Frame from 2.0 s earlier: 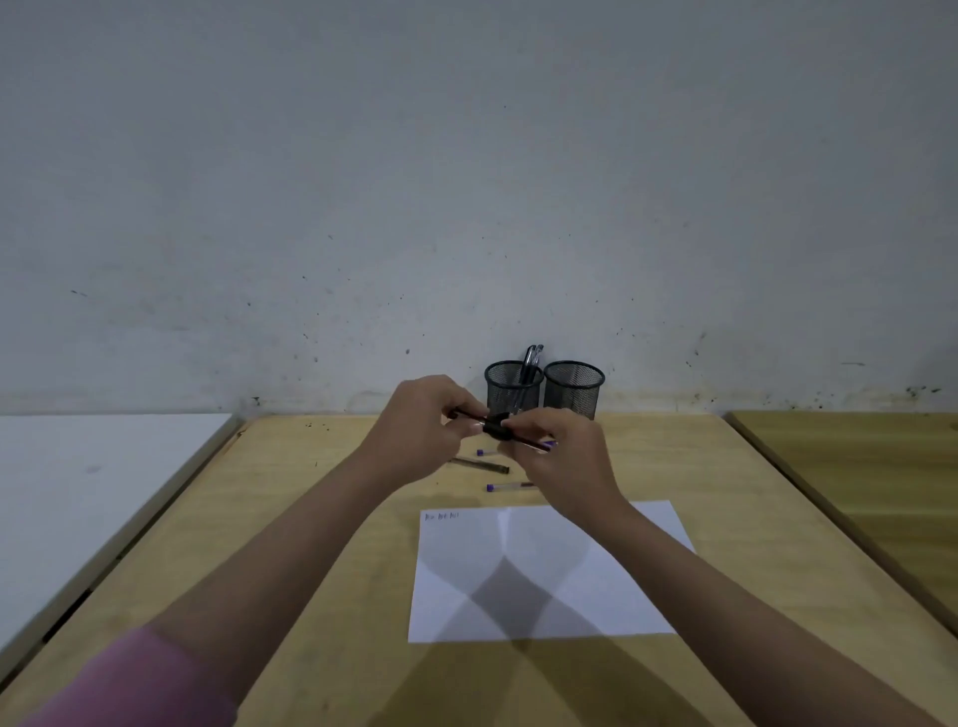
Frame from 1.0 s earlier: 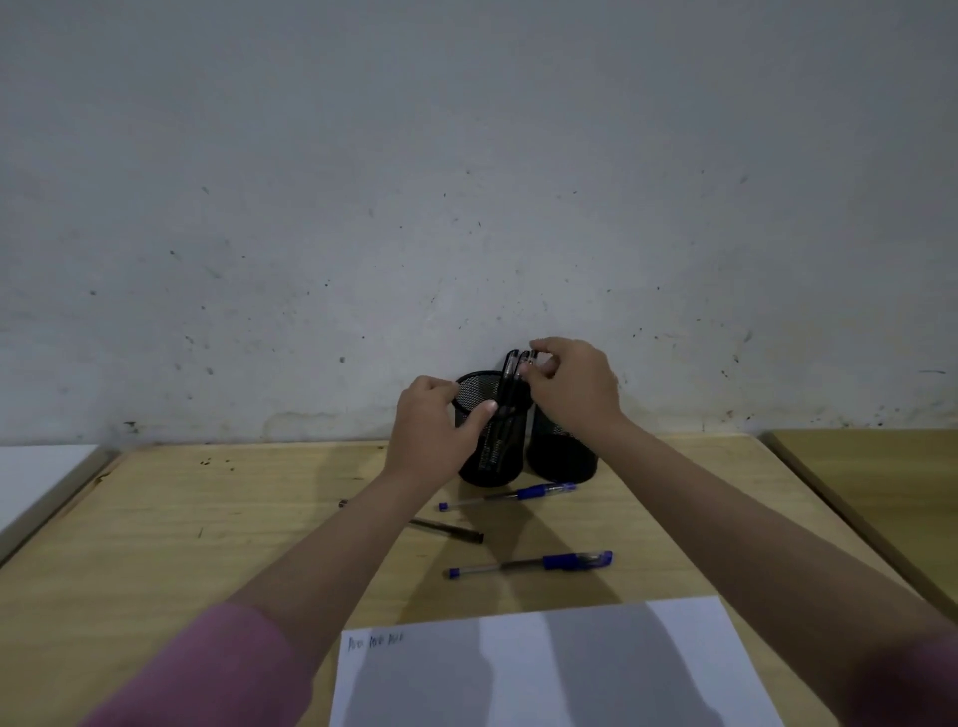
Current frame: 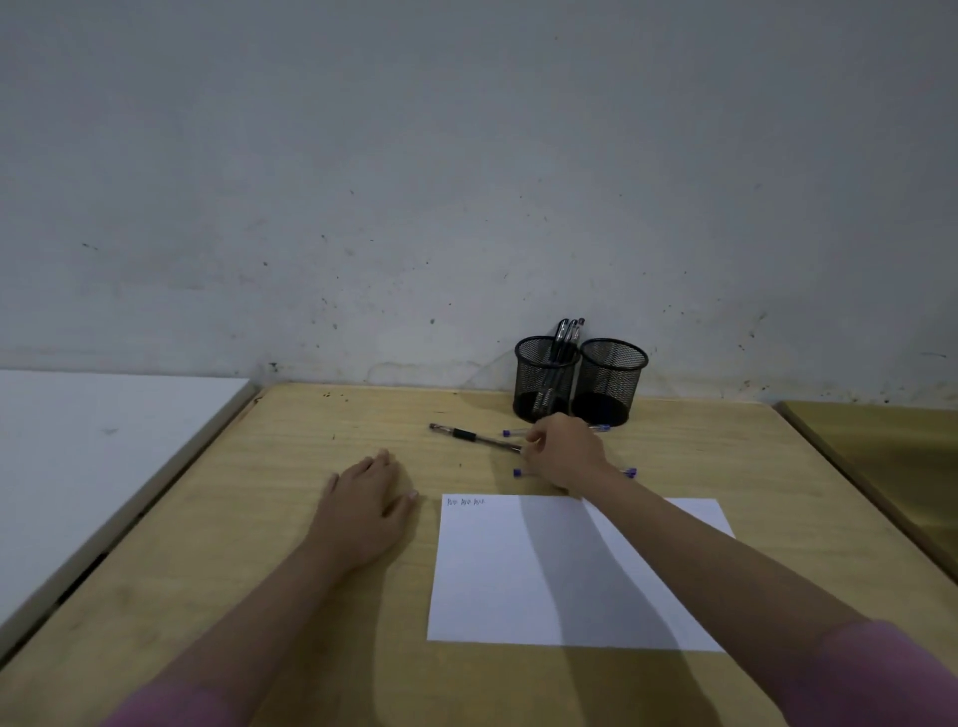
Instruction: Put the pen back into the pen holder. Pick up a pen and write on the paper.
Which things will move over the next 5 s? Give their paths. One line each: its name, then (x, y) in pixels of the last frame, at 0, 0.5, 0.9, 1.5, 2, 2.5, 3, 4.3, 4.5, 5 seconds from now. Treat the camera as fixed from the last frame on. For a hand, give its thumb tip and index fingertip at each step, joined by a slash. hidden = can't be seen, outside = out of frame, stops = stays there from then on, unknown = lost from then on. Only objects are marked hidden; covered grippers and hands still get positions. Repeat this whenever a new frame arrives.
black gel pen: (479, 439) (487, 429) (518, 441) (702, 429) (647, 451) (607, 481) (615, 483) (543, 469) stops
black pen cap: (442, 429) (443, 435) (462, 462) (493, 495) (365, 531) (359, 534) stops
left hand: (414, 487)/(396, 452) (417, 487)/(400, 441) (473, 460)/(472, 437) (485, 491)/(485, 494) (353, 516)/(353, 517) (373, 521)/(352, 498) (483, 573)/(464, 492) (475, 574)/(466, 503) stops
right hand: (528, 448)/(525, 447) (541, 423)/(540, 418) (589, 412)/(585, 406) (653, 423)/(667, 429) (613, 451)/(605, 453) (573, 484)/(571, 488) (572, 484)/(577, 493) (502, 476)/(524, 481) (504, 476)/(526, 480) (511, 477)/(529, 478)

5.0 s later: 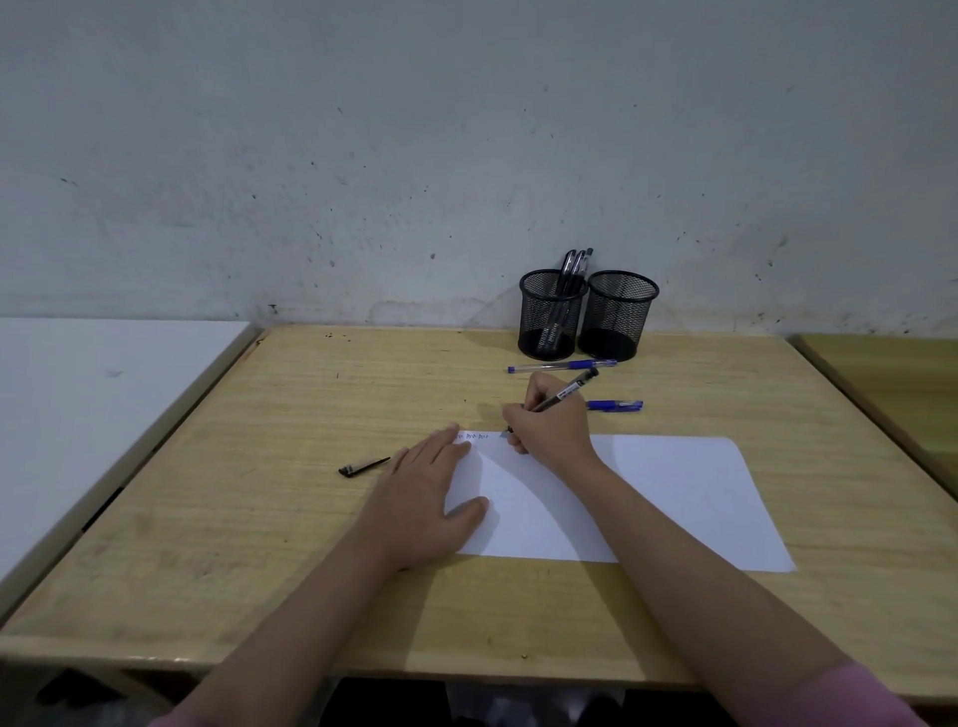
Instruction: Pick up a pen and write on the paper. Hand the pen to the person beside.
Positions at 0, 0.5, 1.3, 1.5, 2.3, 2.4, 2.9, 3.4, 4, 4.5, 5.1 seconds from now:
black gel pen: (554, 400) (563, 394) (584, 406) (586, 402) (625, 451) (638, 469) (557, 462) (643, 499) outside outside hidden
black pen cap: (362, 468) (362, 468) (426, 447) (468, 446) (533, 486) (541, 503) (480, 493) (568, 487) outside hidden hidden
left hand: (482, 499)/(472, 435) (467, 483)/(454, 455) (429, 449)/(437, 433) (478, 450)/(464, 425) (510, 487)/(536, 466) (527, 500)/(549, 480) (466, 492)/(487, 480) (544, 502)/(549, 446) outside outside (957, 606)/outside
right hand: (515, 410)/(534, 410) (505, 382)/(536, 402) (545, 407)/(547, 416) (546, 400)/(546, 406) (579, 465)/(563, 446) (587, 475)/(568, 459) (562, 480)/(578, 499) (629, 502)/(617, 482) outside outside outside

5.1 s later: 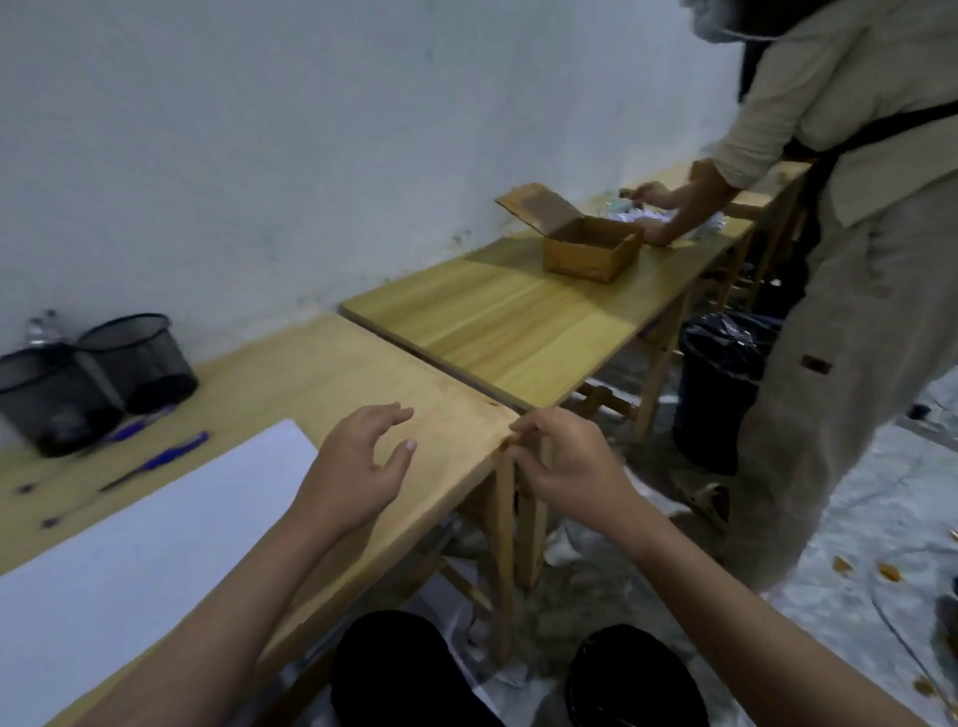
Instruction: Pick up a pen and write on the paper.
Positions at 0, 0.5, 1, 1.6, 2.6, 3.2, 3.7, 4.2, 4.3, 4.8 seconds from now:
blue gel pen: (129, 477) (129, 477) (146, 475) (19, 460) (177, 377) (121, 455) (104, 486) (93, 488) (92, 489) (84, 492)
blue pen cap: (189, 445) (189, 445) (94, 485) outside outside outside outside stops
left hand: (412, 443)/(415, 412) outside outside outside outside outside outside outside outside outside
right hand: (509, 447)/(507, 428) (164, 490)/(158, 474) (150, 456)/(147, 450) outside (113, 393)/(110, 408) (15, 507)/(30, 513) (5, 534)/(23, 542) outside/(14, 541) outside/(16, 539) (3, 552)/(20, 539)

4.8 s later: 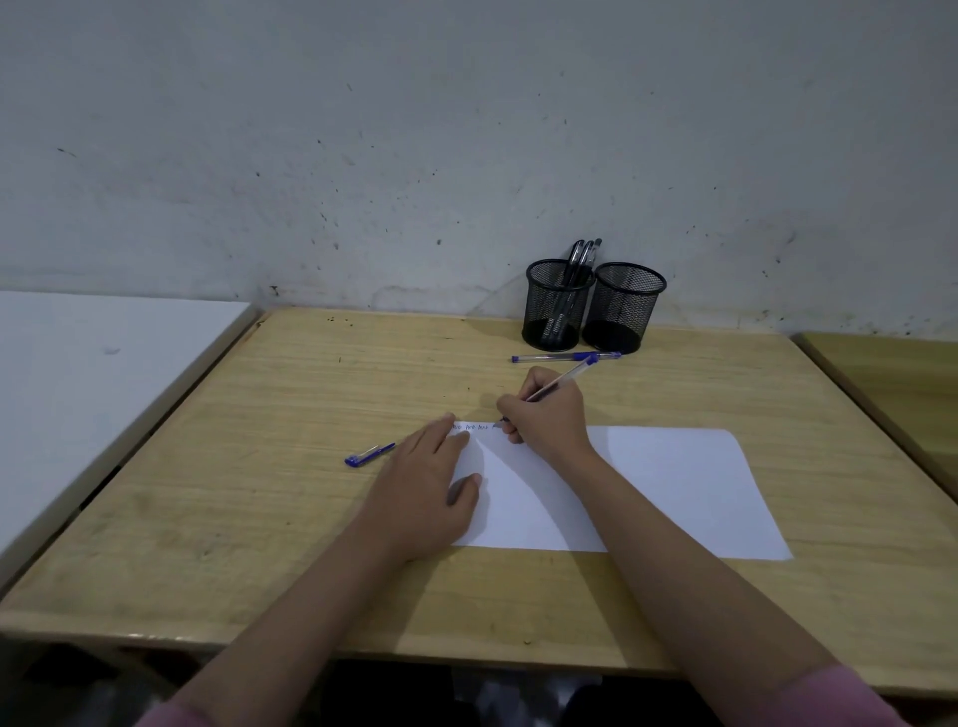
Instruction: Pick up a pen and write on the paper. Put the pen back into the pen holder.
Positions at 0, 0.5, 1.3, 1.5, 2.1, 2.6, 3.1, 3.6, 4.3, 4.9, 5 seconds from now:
blue gel pen: (549, 388) (549, 390) (574, 387) (574, 389) (538, 422) (548, 433) (578, 422) (587, 409) (683, 217) (641, 289) (637, 293)
blue pen cap: (370, 456) (370, 456) (370, 456) (382, 453) (426, 444) (465, 448) (501, 441) (529, 396) (715, 173) (666, 260) (661, 264)
left hand: (477, 476)/(466, 426) (480, 476)/(469, 424) (470, 472)/(457, 428) (403, 456)/(399, 423) (441, 451)/(443, 427) (481, 456)/(487, 435) (514, 447)/(521, 438) (549, 406)/(554, 385) (625, 318)/(618, 266) (617, 326)/(609, 264) (599, 334)/(582, 278)
right hand: (507, 403)/(526, 405) (510, 402)/(529, 405) (526, 393)/(543, 397) (516, 379)/(537, 390) (491, 428)/(500, 427) (510, 443)/(513, 433) (536, 428)/(536, 424) (576, 416)/(574, 391) (682, 209)/(721, 157) (659, 271)/(677, 250) (660, 286)/(662, 279)

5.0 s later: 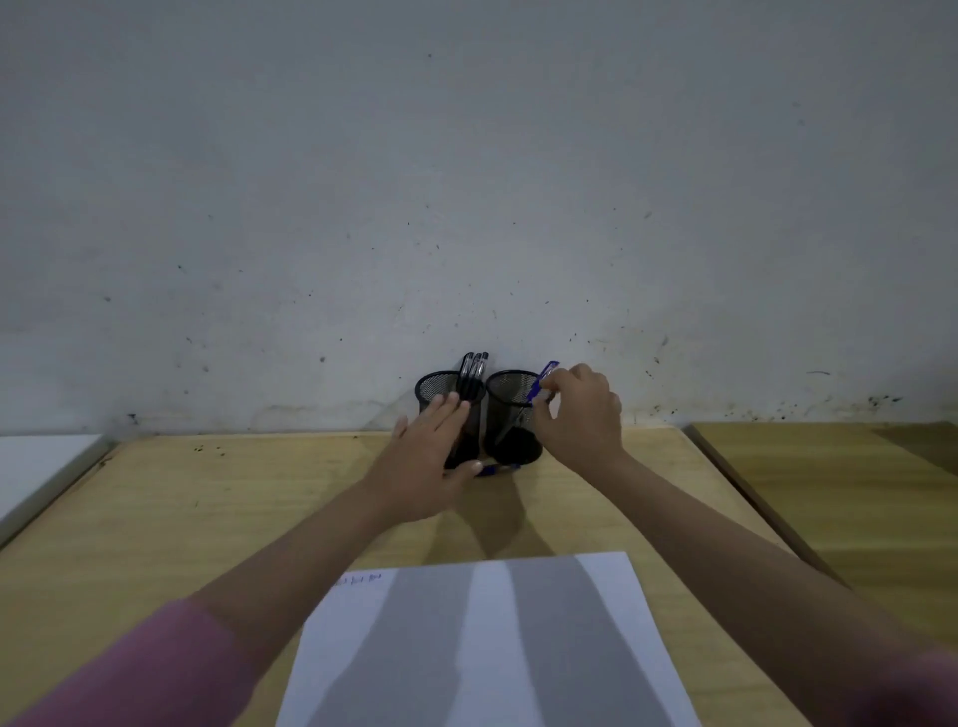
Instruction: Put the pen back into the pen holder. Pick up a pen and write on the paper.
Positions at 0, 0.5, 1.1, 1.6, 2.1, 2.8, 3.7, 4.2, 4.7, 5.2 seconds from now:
blue gel pen: (488, 471) (455, 486) (447, 483) (432, 556) (455, 571) (489, 541) (445, 533) stops
blue pen cap: hidden hidden (472, 527) (378, 598) (399, 620) (214, 626) (187, 645) stops
left hand: (483, 457)/(465, 396) (306, 635)/(302, 539) (307, 625)/(298, 542) (407, 579)/(394, 561) (417, 579)/(414, 580) (220, 608)/(224, 603) (346, 650)/(351, 590) (344, 652)/(343, 585) (343, 653)/(343, 581) (343, 651)/(345, 578)
right hand: (544, 399)/(547, 391) (504, 481)/(492, 458) (465, 491)/(472, 489) (416, 520)/(448, 532) (442, 533)/(466, 545) (465, 530)/(470, 541) (419, 532)/(428, 539) (404, 538)/(423, 545) (407, 545)/(426, 547) (414, 545)/(429, 549)

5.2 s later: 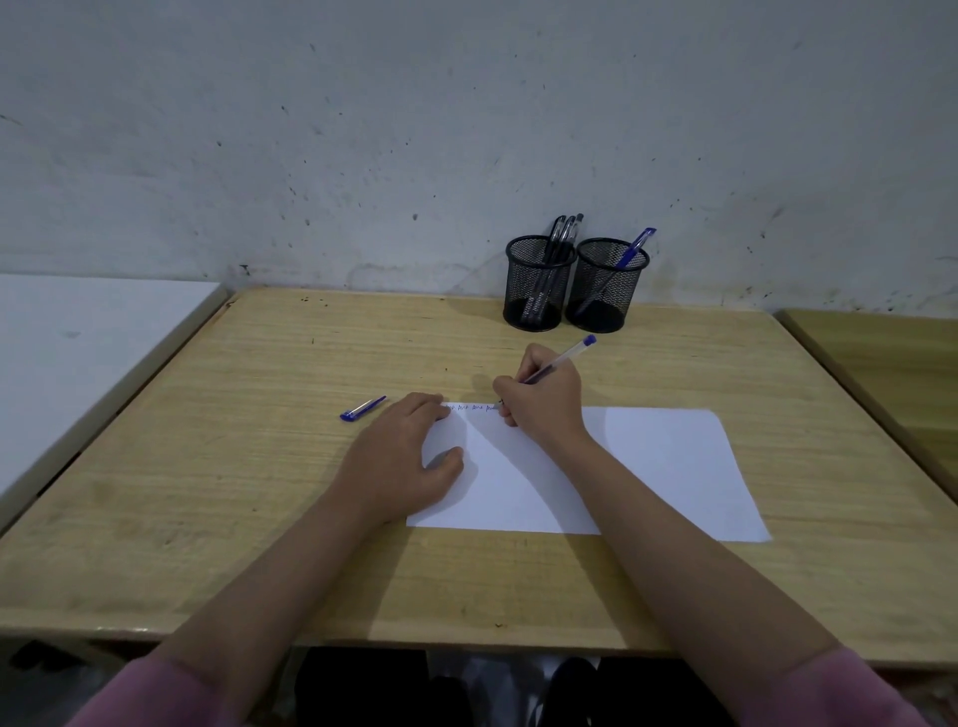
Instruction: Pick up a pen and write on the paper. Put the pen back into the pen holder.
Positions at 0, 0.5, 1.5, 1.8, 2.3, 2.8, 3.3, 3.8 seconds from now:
blue gel pen: (548, 369) (565, 367) (549, 423) (580, 434) (563, 385) (644, 357) (681, 199) (637, 258)
blue pen cap: (362, 408) (362, 408) (459, 433) (483, 451) (483, 406) (589, 337) (717, 162) (656, 239)
left hand: (460, 449)/(451, 403) (446, 439)/(430, 403) (471, 436)/(471, 420) (491, 448)/(497, 445) (517, 390)/(521, 396) (576, 312)/(571, 296) (618, 300)/(600, 240) (621, 297)/(601, 245)
right hand: (509, 385)/(526, 385) (516, 377)/(535, 381) (506, 421)/(514, 427) (524, 438)/(534, 436) (588, 369)/(611, 401) (612, 360)/(611, 316) (681, 194)/(711, 151) (646, 246)/(668, 204)

